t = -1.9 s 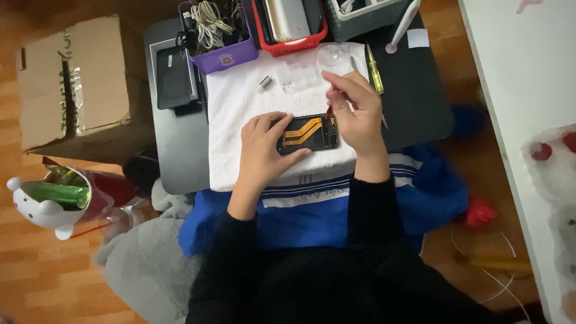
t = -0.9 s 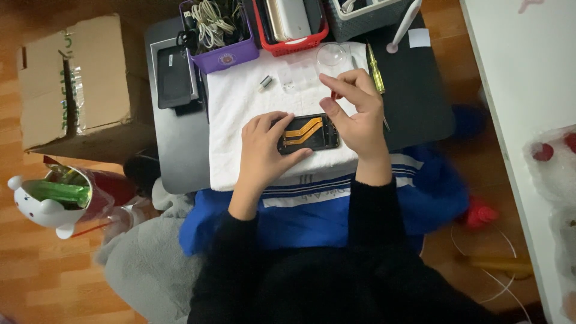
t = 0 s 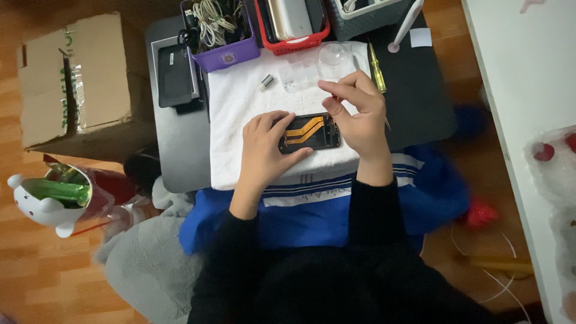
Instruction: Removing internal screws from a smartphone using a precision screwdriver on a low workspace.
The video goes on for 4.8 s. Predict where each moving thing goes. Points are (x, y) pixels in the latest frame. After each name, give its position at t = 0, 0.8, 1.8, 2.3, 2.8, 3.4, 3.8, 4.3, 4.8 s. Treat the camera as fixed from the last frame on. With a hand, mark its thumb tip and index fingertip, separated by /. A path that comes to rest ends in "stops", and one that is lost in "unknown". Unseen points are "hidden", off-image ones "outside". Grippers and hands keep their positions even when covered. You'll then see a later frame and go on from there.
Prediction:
red precision screwdriver: (335, 98) (334, 96) (334, 102) (335, 103) (336, 100) (344, 101) (357, 99) stops
left hand: (310, 153)/(294, 116) (309, 152)/(293, 116) (309, 153)/(294, 117) (309, 152)/(294, 117) (310, 153)/(294, 117) (330, 129)/(327, 122) (315, 127)/(318, 128) (318, 117)/(321, 123) (318, 116)/(320, 121)
right hand: (324, 97)/(321, 81) (324, 95)/(322, 76) (335, 88)/(329, 68) (334, 89)/(327, 73) (338, 86)/(330, 64) (346, 83)/(349, 63) (367, 81)/(370, 60) (371, 80)/(375, 59) (368, 80)/(370, 59)

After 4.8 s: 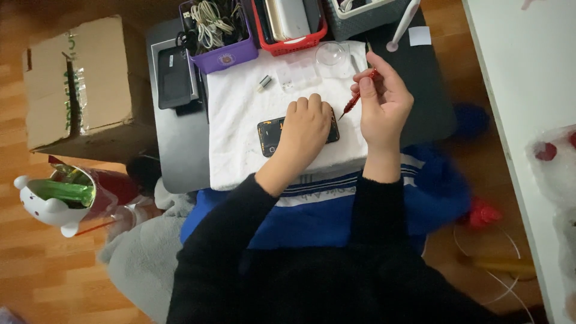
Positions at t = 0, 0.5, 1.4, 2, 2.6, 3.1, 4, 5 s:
red precision screwdriver: (356, 95) (355, 96) (354, 96) (355, 97) (354, 97) (351, 98) (352, 97) (340, 101)
left hand: (317, 115)/(319, 119) (318, 120)/(321, 121) (316, 121)/(321, 120) (318, 119)/(320, 122) (319, 121)/(322, 121) (315, 124)/(321, 125) (282, 82)/(282, 86) (320, 144)/(299, 108)
right hand: (365, 77)/(367, 56) (362, 79)/(365, 57) (361, 79)/(364, 59) (362, 78)/(363, 59) (362, 78)/(365, 58) (358, 78)/(359, 59) (357, 78)/(358, 59) (340, 85)/(341, 67)

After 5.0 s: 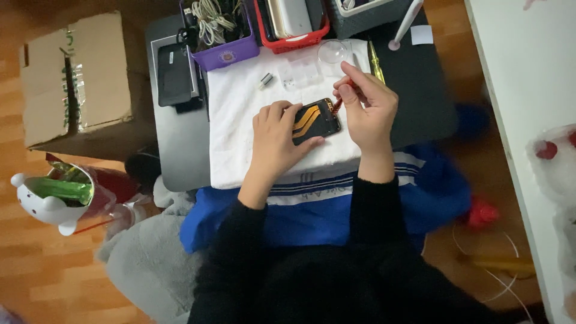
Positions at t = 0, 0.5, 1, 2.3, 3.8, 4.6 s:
red precision screwdriver: (342, 99) (336, 102) (328, 102) (333, 94) (329, 92) (325, 96)
right hand: (342, 83)/(344, 65) (334, 85)/(333, 73) (326, 89)/(312, 82) (320, 90)/(322, 76) (316, 89)/(317, 74) (321, 90)/(314, 82)

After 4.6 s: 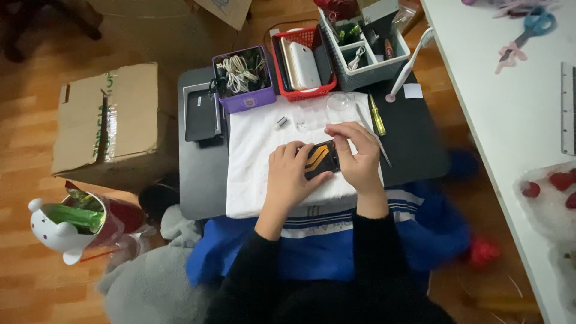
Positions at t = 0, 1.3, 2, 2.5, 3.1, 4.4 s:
red precision screwdriver: (336, 138) (346, 133) (370, 133) stops
left hand: (328, 176)/(312, 146) (327, 176)/(311, 146) (335, 160)/(333, 156) (335, 157)/(326, 155) stops
right hand: (332, 133)/(326, 126) (336, 134)/(340, 120) (388, 121)/(390, 106) (386, 121)/(387, 107) (383, 122)/(384, 107) (382, 121)/(382, 107)

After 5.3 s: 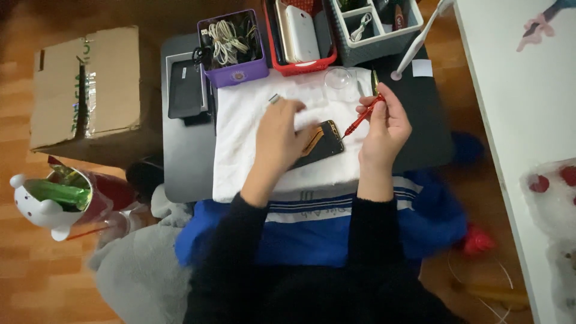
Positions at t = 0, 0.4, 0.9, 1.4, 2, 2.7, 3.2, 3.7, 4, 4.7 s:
red precision screwdriver: (362, 117) (360, 118) (358, 117) (356, 117) (341, 119) (344, 119) (345, 123) (349, 119) (346, 125) (349, 117)
left hand: (312, 126)/(302, 108) (327, 161)/(311, 127) stops
right hand: (381, 101)/(382, 86) (383, 101)/(379, 89) (378, 104)/(374, 91) (374, 106)/(366, 94) (333, 117)/(334, 104) (331, 115)/(339, 102) (352, 108)/(344, 98) (341, 111)/(343, 93) (352, 110)/(349, 91) (341, 113)/(344, 98)

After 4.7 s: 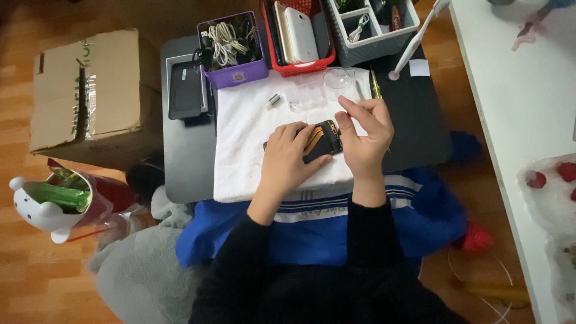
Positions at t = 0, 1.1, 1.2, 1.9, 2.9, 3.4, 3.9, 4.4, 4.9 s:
right hand: (340, 111)/(342, 96) (340, 110)/(345, 93) (347, 110)/(346, 91) (336, 109)/(346, 92) (358, 108)/(350, 90) (337, 110)/(338, 94) (355, 107)/(349, 90) (348, 107)/(355, 90) (358, 103)/(362, 87)

